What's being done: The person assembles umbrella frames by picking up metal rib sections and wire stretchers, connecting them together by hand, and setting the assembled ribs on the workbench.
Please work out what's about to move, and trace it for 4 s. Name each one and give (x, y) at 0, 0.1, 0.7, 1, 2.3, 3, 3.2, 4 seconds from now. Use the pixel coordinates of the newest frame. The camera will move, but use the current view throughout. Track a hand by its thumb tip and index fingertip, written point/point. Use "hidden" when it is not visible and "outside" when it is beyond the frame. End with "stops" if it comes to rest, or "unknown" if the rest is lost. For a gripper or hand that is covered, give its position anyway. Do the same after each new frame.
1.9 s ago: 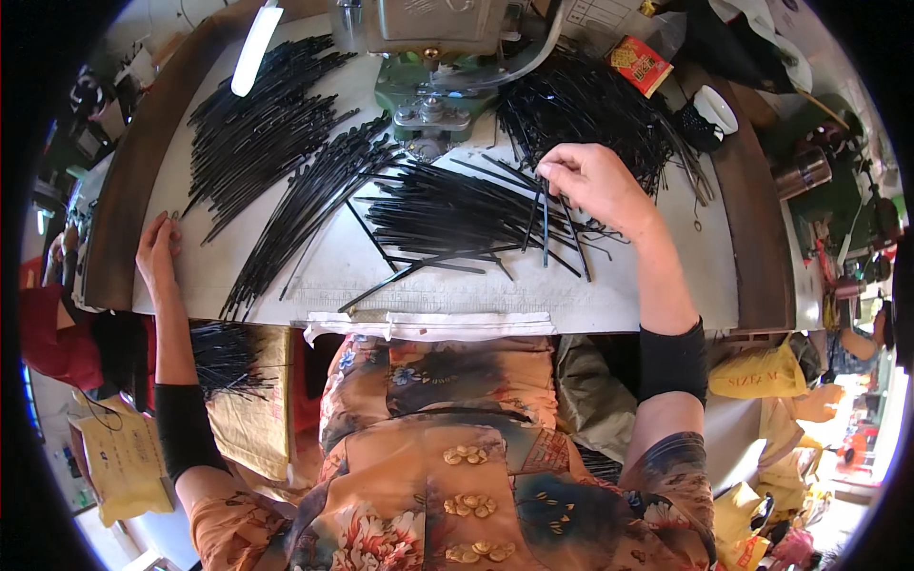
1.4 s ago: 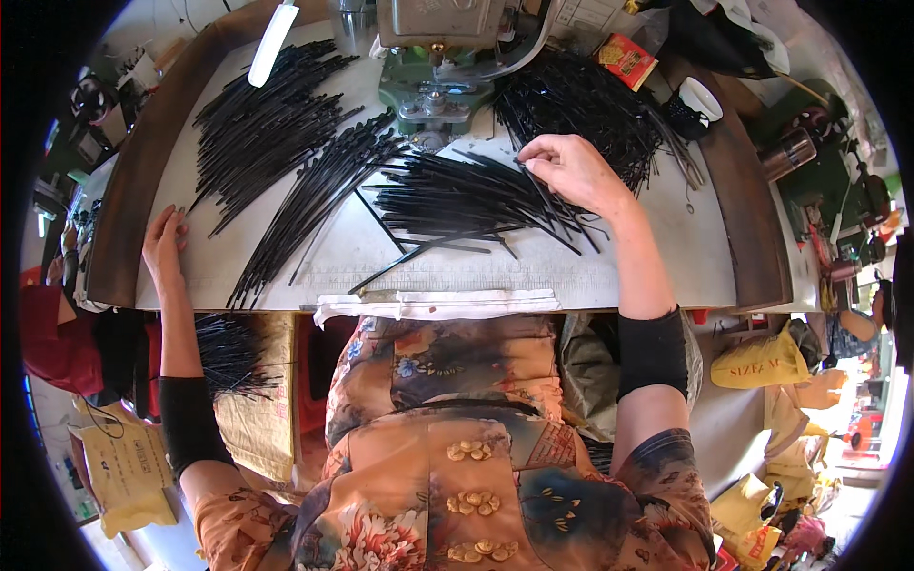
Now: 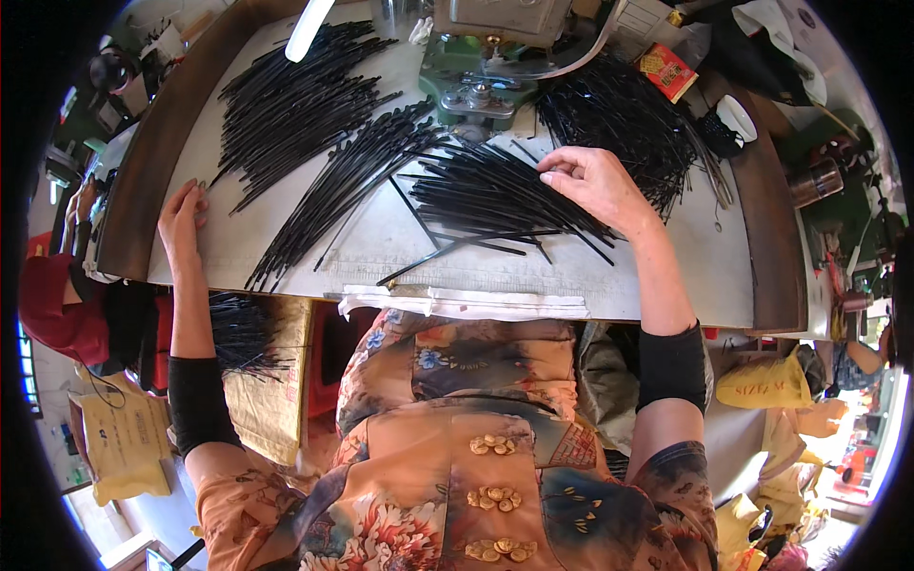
pile of long black ribs: (296, 107) (296, 107) (296, 107) (296, 107) (302, 99) (309, 103) (316, 104) (320, 88)
left hand: (194, 189)/(195, 181) (193, 189)/(194, 181) (193, 189)/(194, 181) (198, 171)/(198, 157) (307, 152)/(296, 108) (236, 117)/(231, 121) (255, 104)/(247, 108) (406, 254)/(447, 184)
right hand: (551, 182)/(549, 174) (546, 180)/(545, 174) (544, 193)/(546, 181) (545, 183)/(548, 177) (509, 186)/(510, 170) (512, 186)/(512, 171) (505, 186)/(505, 171) (543, 260)/(533, 176)

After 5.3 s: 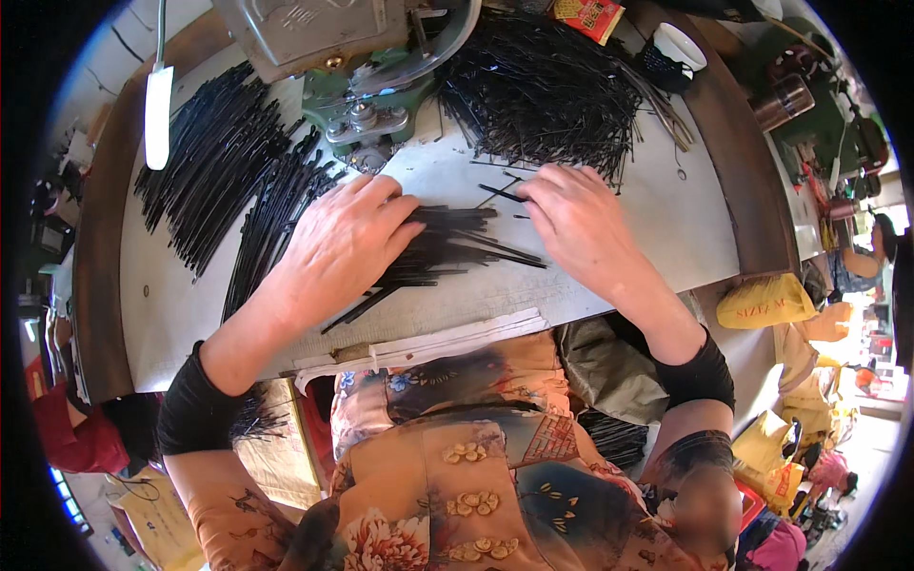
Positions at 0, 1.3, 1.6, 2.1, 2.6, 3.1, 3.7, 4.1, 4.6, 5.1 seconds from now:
metal pliers: (664, 111) (664, 111) (664, 111) (650, 97) (655, 94) (692, 130) (670, 129) (681, 141) stops
pile of short black ribs: (426, 243) (385, 257) stops
short black rib section: hidden (354, 182) (356, 176) (314, 176) (315, 175) (316, 179) (309, 176) (327, 160) (324, 150) (329, 144)
left hand: (410, 232)/(408, 209) (333, 210)/(338, 184) (333, 203)/(335, 183) (291, 206)/(296, 190) (291, 206)/(295, 191) (292, 210)/(296, 192) (289, 204)/(295, 192) (306, 188)/(312, 181) (310, 171)/(318, 165) (314, 165)/(325, 156)
right hand: (533, 207)/(529, 195) (624, 198)/(618, 155) (553, 148)/(560, 115) (664, 129)/(669, 115) (671, 130)/(674, 121) (703, 164)/(707, 155) (671, 155)/(678, 136) (557, 125)/(564, 97) (561, 114)/(553, 104) (571, 82)/(560, 76)

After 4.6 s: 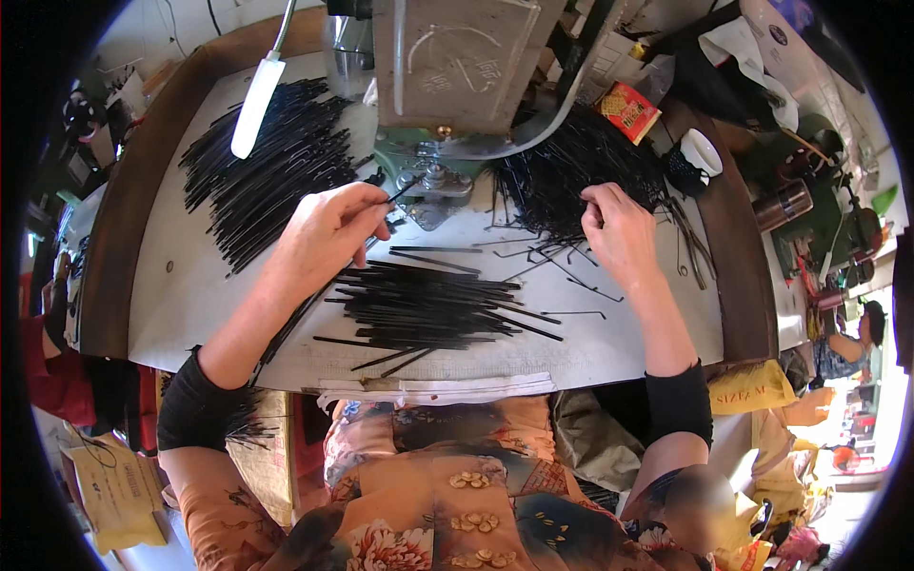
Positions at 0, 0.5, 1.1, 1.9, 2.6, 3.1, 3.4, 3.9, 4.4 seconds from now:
short black rib section: (396, 196) (401, 191) (416, 189) (311, 196) (295, 215) (314, 198) (365, 190) (328, 205) (409, 192)
thin hooked wire stretcher: hidden hidden (514, 178) (508, 180) (507, 208) (489, 217) (464, 214) (450, 216) (436, 211)
left hand: (380, 211)/(385, 207) (385, 207)/(392, 200) (406, 201)/(412, 202) (299, 214)/(311, 212) (284, 227)/(289, 217) (307, 212)/(317, 208) (355, 201)/(361, 203) (318, 216)/(322, 213) (401, 199)/(405, 215)
right hand: (594, 208)/(590, 197) (612, 185)/(603, 178) (532, 194)/(527, 188) (511, 209)/(507, 185) (512, 224)/(509, 203) (497, 236)/(495, 217) (474, 230)/(475, 218) (459, 229)/(457, 222) (448, 212)/(444, 212)

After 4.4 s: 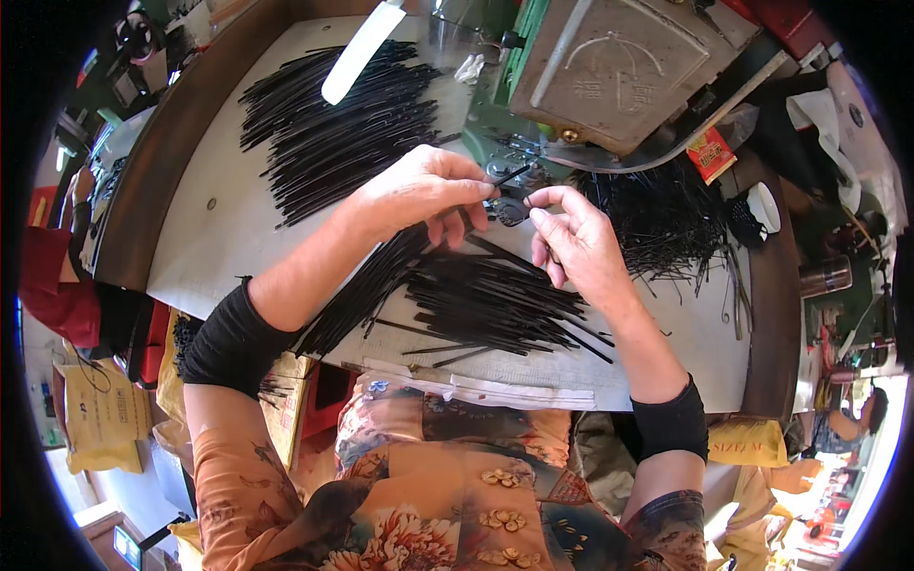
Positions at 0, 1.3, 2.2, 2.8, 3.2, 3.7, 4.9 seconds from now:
short black rib section: (501, 181) (522, 188) (527, 168) (522, 167) (524, 174) (526, 170) (553, 198)
thin hooked wire stretcher: (523, 207) (535, 201) (532, 190) (532, 189) (546, 190) (543, 193) (577, 185)
left hand: (494, 188)/(490, 203) (524, 191)/(509, 213) (528, 166)/(522, 189) (523, 164)/(516, 187) (523, 171)/(519, 196) (522, 165)/(519, 190) (547, 196)/(540, 219)
right hand: (536, 212)/(529, 210) (547, 209)/(538, 208) (552, 185)/(543, 183) (554, 195)/(548, 187) (572, 199)/(564, 189) (570, 195)/(561, 191) (605, 184)/(586, 177)

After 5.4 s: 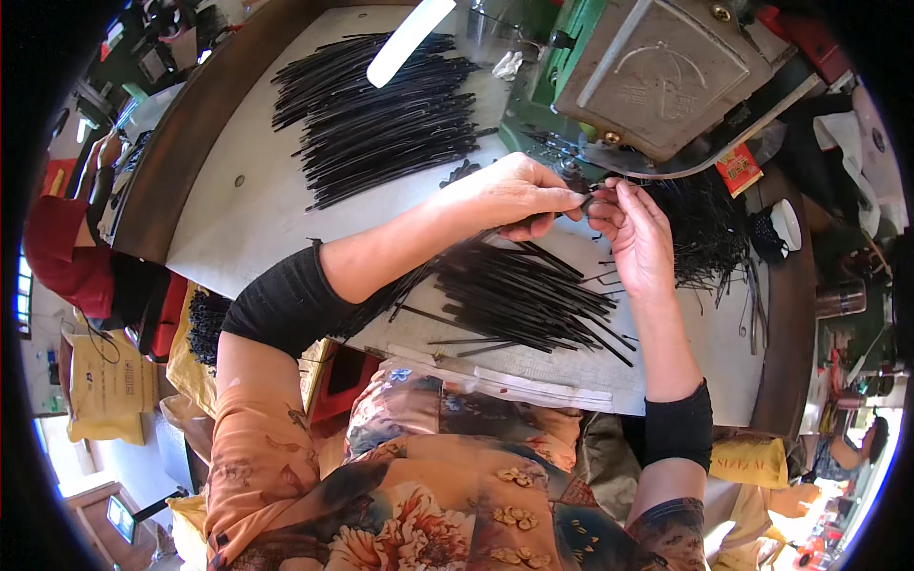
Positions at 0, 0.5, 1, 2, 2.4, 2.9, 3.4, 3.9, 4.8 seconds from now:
short black rib section: (586, 200) (593, 203) (604, 235) (623, 257) (591, 277) (592, 273) (593, 271) (594, 271) (567, 225)
thin hooked wire stretcher: (601, 188) hidden hidden (607, 209) (574, 193) (573, 186) (576, 185) (574, 186) (561, 202)
long black jointed rib: hidden (461, 139) (450, 139) (420, 195) (462, 218) (481, 217) (483, 218) (485, 217) (511, 232)
left hand: (586, 197)/(569, 222) (464, 139)/(460, 130) (446, 150)/(444, 140) (487, 155)/(491, 129) (538, 179)/(539, 157) (554, 177)/(553, 156) (555, 178)/(554, 158) (554, 178)/(555, 157) (554, 211)/(537, 213)
right hand: (631, 187)/(610, 183) (661, 184)/(644, 179) (656, 182)/(640, 177) (621, 192)/(598, 185) (572, 214)/(553, 211) (571, 207)/(552, 204) (574, 204)/(554, 201) (573, 206)/(553, 203) (561, 228)/(552, 229)

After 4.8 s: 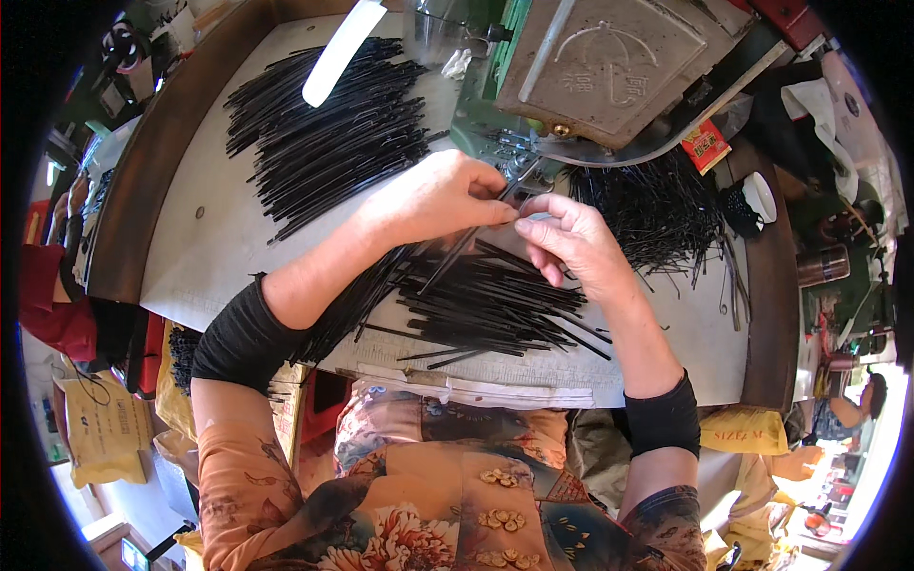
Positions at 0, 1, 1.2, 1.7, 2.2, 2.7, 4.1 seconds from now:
short black rib section: (526, 223) (526, 163) (530, 163) (534, 160) (533, 158) (515, 197) (532, 260)
long black jointed rib: (468, 237) (494, 158) (500, 158) (503, 155) (511, 155) (502, 188) (533, 267)
left hand: (510, 211)/(494, 214) (493, 151)/(481, 173) (499, 149)/(485, 169) (501, 147)/(492, 164) (507, 147)/(502, 165) (492, 212)/(476, 210) (509, 168)/(516, 161)
right hand: (519, 227)/(512, 228) (584, 175)/(571, 163) (585, 172)/(574, 162) (586, 168)/(576, 161) (592, 173)/(576, 162) (538, 230)/(540, 205) (528, 237)/(515, 212)

